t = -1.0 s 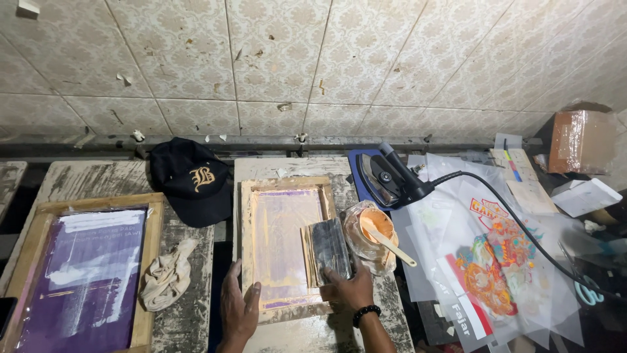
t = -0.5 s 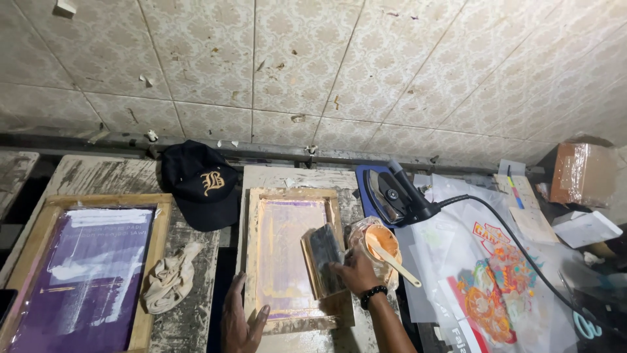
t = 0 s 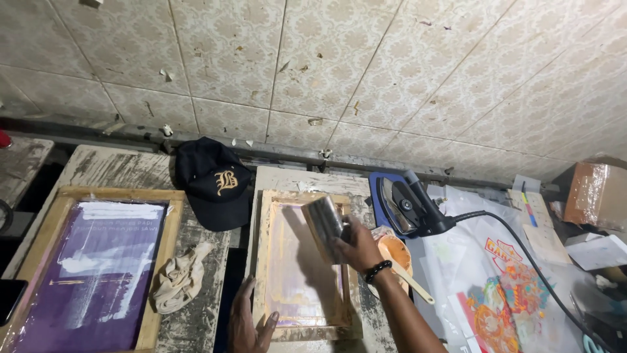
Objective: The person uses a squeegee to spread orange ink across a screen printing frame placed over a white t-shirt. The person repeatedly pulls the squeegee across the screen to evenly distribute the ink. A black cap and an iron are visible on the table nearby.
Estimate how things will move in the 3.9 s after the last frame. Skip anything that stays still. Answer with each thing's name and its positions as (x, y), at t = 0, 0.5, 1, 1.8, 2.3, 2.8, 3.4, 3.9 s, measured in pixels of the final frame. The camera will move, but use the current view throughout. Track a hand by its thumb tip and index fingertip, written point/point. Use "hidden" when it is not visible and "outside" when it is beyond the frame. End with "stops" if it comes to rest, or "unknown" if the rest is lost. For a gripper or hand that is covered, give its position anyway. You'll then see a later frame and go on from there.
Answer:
dark squeegee: (324, 227) (304, 234) (303, 256) (302, 272) (302, 263) (305, 217) (311, 233) (311, 224)
right hand: (336, 243)/(334, 225) (317, 248)/(306, 232) (317, 254)/(308, 254) (312, 270)/(303, 265) (309, 277)/(303, 258) (313, 219)/(307, 219) (315, 234)/(311, 228) (321, 218)/(312, 219)

